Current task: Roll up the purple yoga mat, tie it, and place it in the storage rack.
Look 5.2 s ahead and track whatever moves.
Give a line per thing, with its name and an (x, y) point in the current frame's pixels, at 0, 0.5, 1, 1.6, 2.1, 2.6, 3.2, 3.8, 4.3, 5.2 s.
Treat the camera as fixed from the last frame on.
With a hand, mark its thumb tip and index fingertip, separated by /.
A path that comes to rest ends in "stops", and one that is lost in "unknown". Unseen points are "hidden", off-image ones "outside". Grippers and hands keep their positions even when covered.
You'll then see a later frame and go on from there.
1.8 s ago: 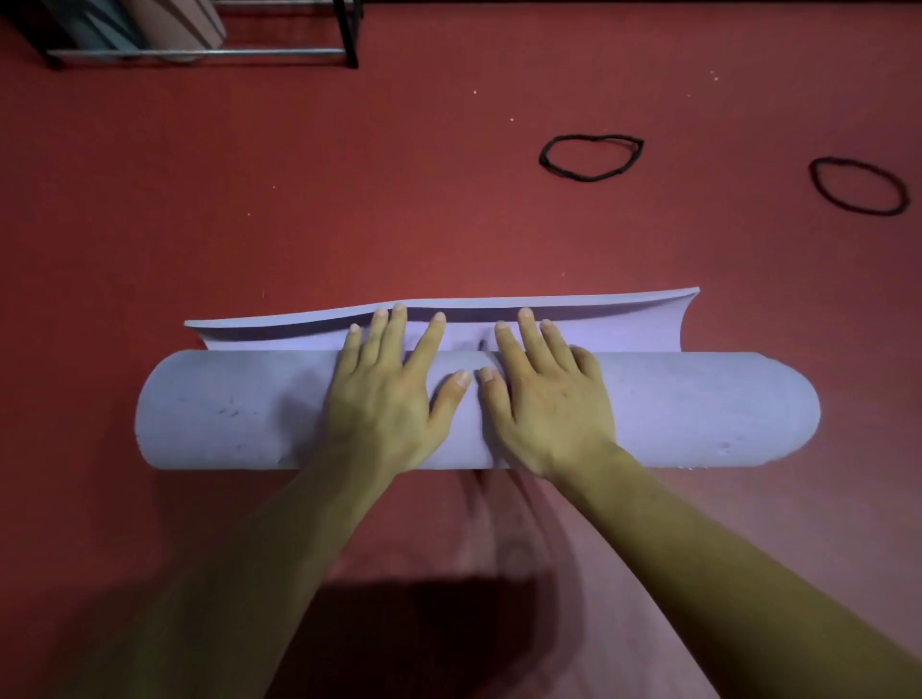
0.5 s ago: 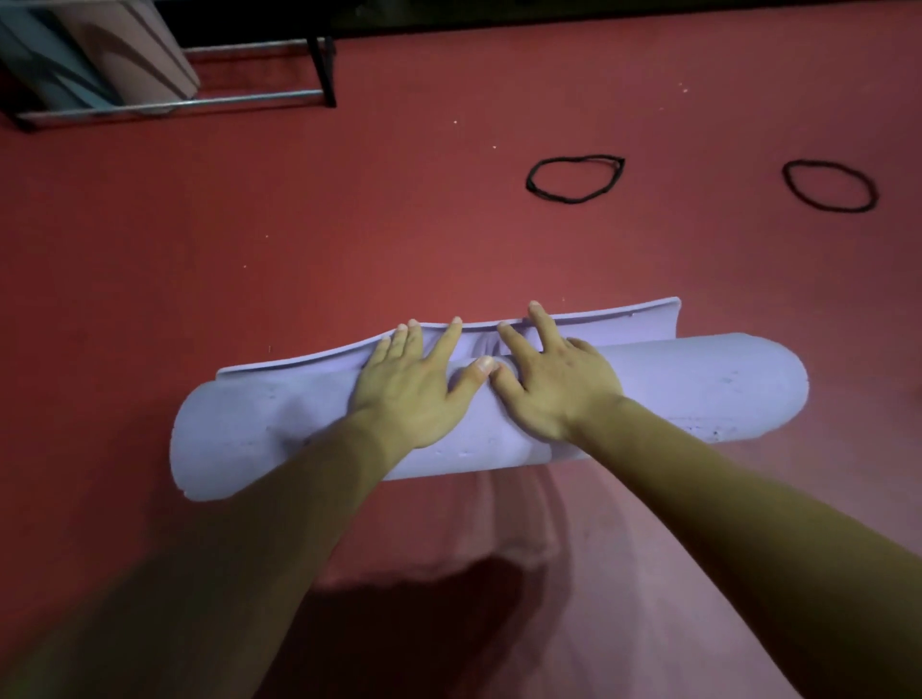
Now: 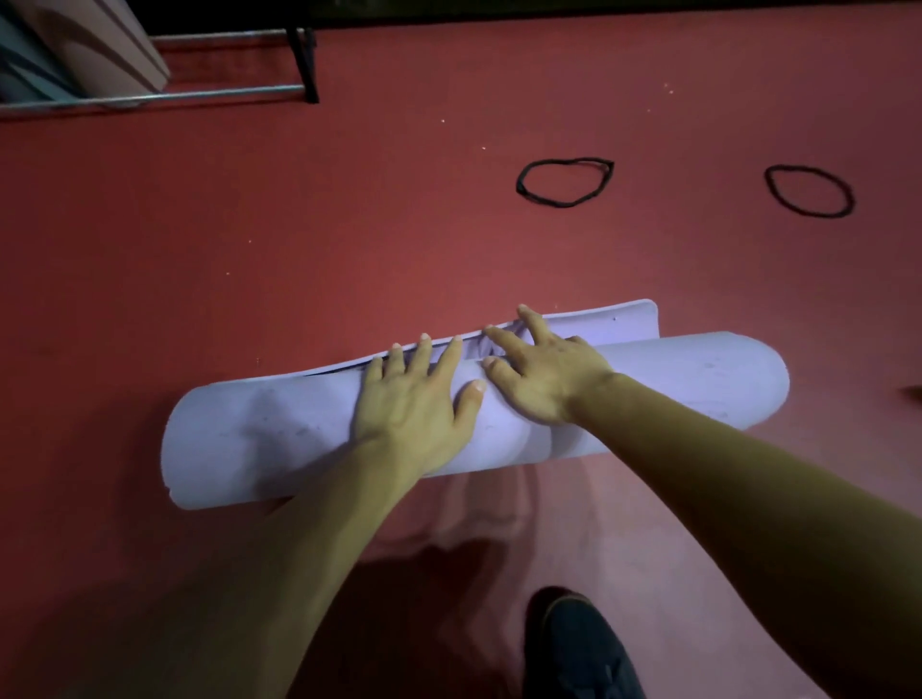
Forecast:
purple yoga mat: (487, 418) (490, 404) (491, 424) (484, 447) (479, 438) (499, 438) (518, 461) (564, 445) (572, 444) (547, 402)
left hand: (475, 383)/(451, 340) (469, 369)/(448, 333) (488, 422)/(450, 341) (489, 449)/(442, 378) (482, 431)/(445, 370) (484, 410)/(459, 400) (638, 370)/(637, 353) (708, 337)/(661, 354) (726, 350)/(716, 350) (753, 330)/(680, 325)
right hand: (489, 355)/(489, 321) (487, 345)/(486, 319) (497, 377)/(500, 343) (499, 383)/(505, 397) (495, 388)/(512, 384) (552, 374)/(559, 395) (663, 407)/(649, 394) (733, 401)/(735, 393) (727, 391)/(728, 391) (749, 369)/(772, 402)

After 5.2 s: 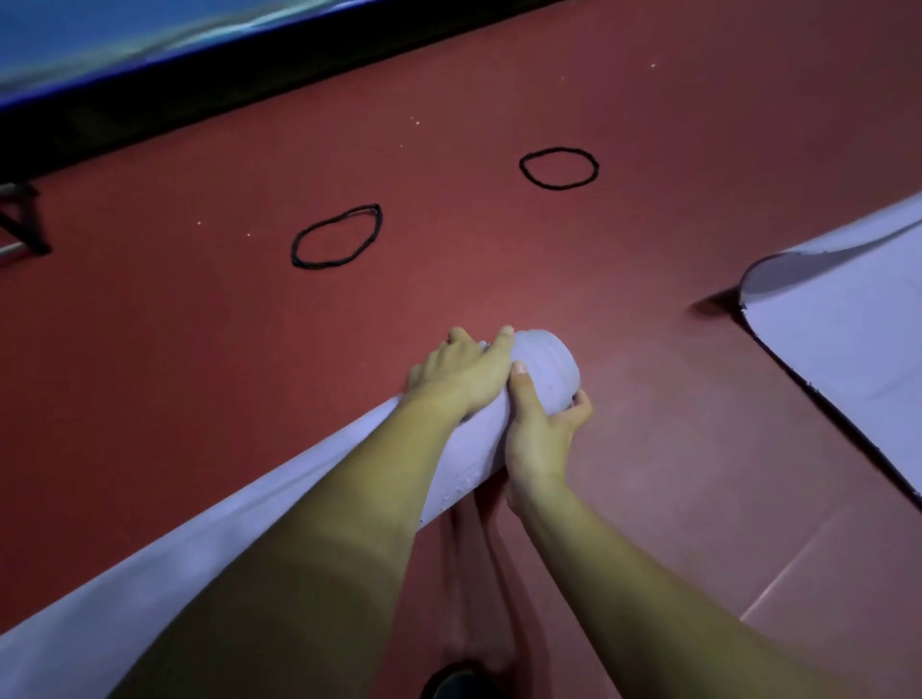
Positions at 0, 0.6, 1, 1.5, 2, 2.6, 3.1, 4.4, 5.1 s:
purple yoga mat: (346, 483) (58, 292) outside outside outside outside outside outside outside

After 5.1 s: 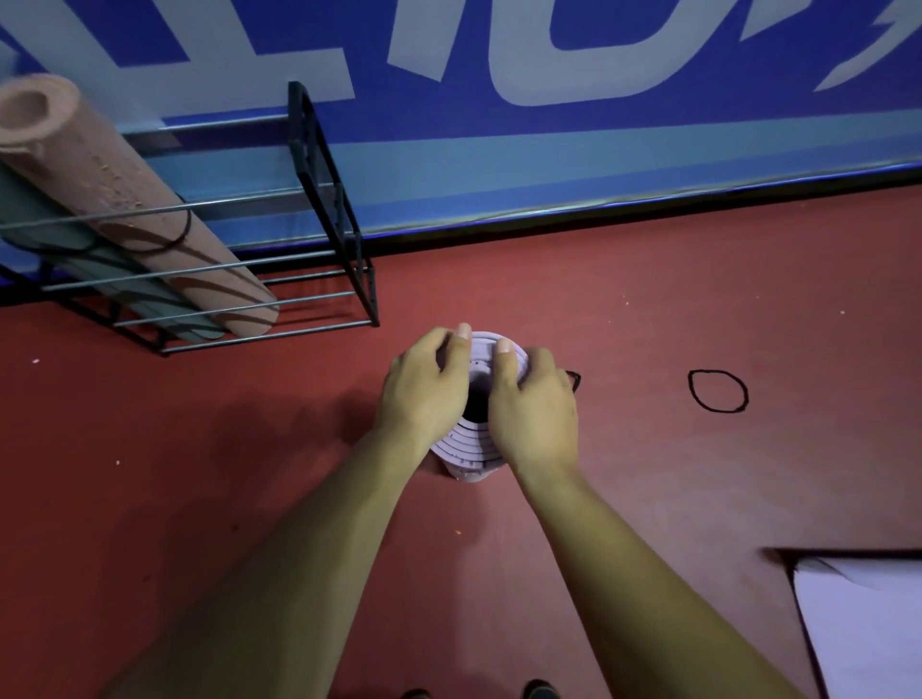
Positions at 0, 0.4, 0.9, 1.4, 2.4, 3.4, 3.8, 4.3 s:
purple yoga mat: (474, 428) (464, 428) (487, 429) (482, 413) (470, 289) stops
left hand: (457, 327)/(455, 368) (442, 323)/(440, 352) (458, 377)/(447, 355) (466, 335)/(457, 333) (438, 158)/(432, 175) (572, 188)/(565, 173) (606, 280)/(600, 265) (561, 370)/(547, 354)
right hand: (512, 343)/(510, 363) (470, 331)/(481, 356) (479, 369)/(507, 343) (494, 333)/(497, 327) (469, 156)/(480, 162) (591, 189)/(588, 185) (623, 303)/(619, 297) (575, 370)/(578, 367)

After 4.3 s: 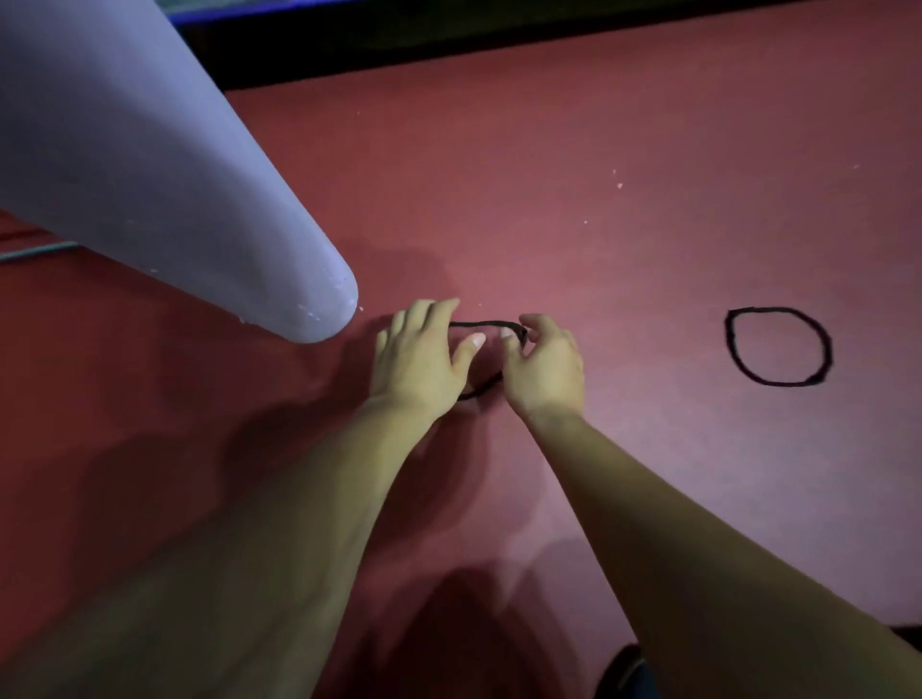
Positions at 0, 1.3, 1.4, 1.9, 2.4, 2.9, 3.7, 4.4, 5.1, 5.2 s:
purple yoga mat: (137, 166) (137, 166) (137, 166) (137, 166) (137, 166) (142, 101) (78, 39) outside (13, 18) (41, 32)

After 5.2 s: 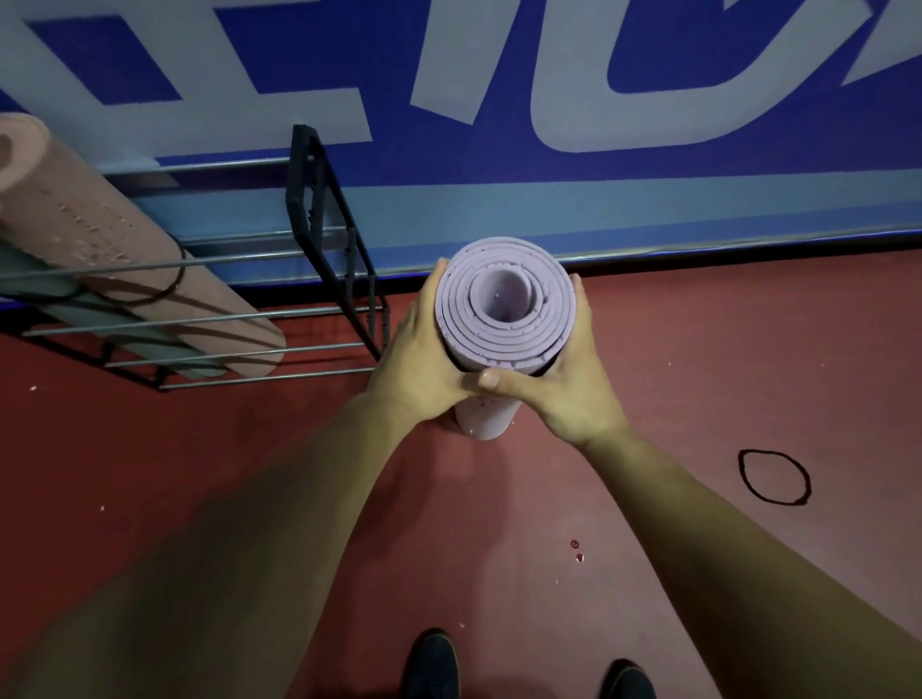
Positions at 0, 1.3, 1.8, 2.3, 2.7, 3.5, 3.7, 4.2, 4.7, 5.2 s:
black elastic loop: (498, 372) (504, 334) (500, 345) (500, 356) (501, 357) (499, 366) (498, 361) (498, 365) (496, 367) (493, 375)
left hand: (512, 382)/(445, 260) (513, 369)/(446, 281) (507, 384)/(448, 288) (508, 398)/(455, 302) (508, 383)/(462, 309) (494, 386)/(436, 324) (488, 386)/(442, 329) (493, 389)/(453, 320) (489, 390)/(454, 327) (496, 397)/(453, 327)
right hand: (477, 377)/(545, 273) (496, 370)/(559, 278) (502, 382)/(539, 300) (503, 389)/(535, 321) (507, 384)/(537, 319) (498, 395)/(525, 342) (498, 396)/(529, 339) (498, 404)/(534, 334) (495, 404)/(531, 332) (494, 405)/(526, 339)

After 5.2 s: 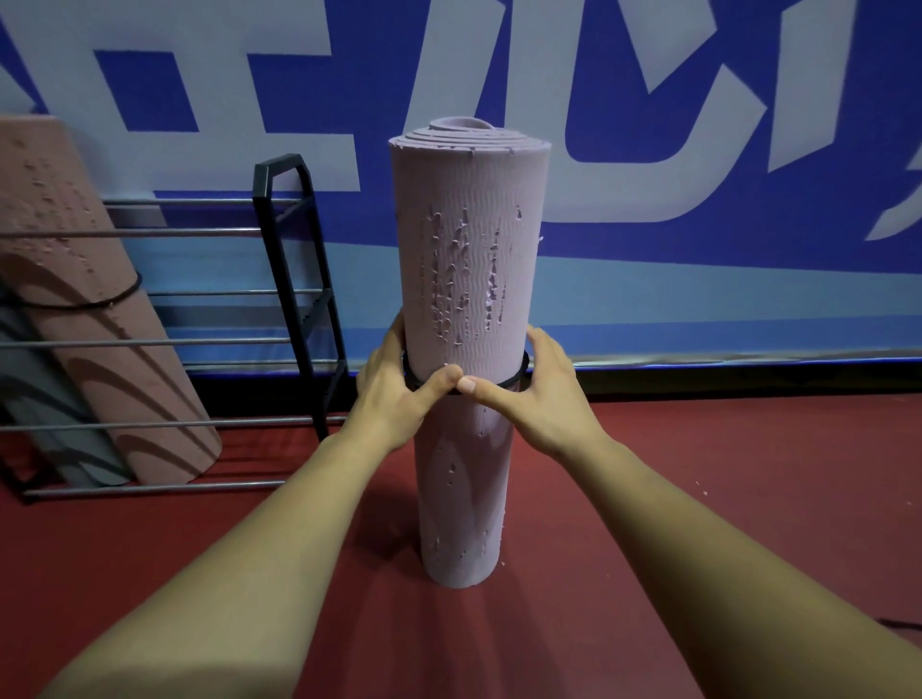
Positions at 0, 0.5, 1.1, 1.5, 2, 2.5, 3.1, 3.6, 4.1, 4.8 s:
purple yoga mat: (465, 368) (465, 368) (465, 368) (466, 371) (467, 370) (471, 369) (463, 320) (464, 300) (367, 173) outside
black elastic loop: (465, 386) (465, 403) (464, 417) (466, 423) (468, 422) (468, 422) (468, 422) (471, 430) (410, 380) outside
left hand: (463, 366)/(416, 315) (465, 395)/(418, 341) (465, 402)/(410, 342) (469, 392)/(423, 342) (466, 384)/(418, 336) (474, 310)/(413, 272) (437, 108)/(394, 147) (459, 148)/(427, 162) outside/(314, 1) outside
right hand: (461, 384)/(507, 330) (462, 388)/(489, 358) (463, 413)/(491, 361) (462, 403)/(489, 359) (466, 388)/(490, 360) (474, 303)/(509, 275) (507, 119)/(510, 158) (502, 108)/(500, 144) outside outside

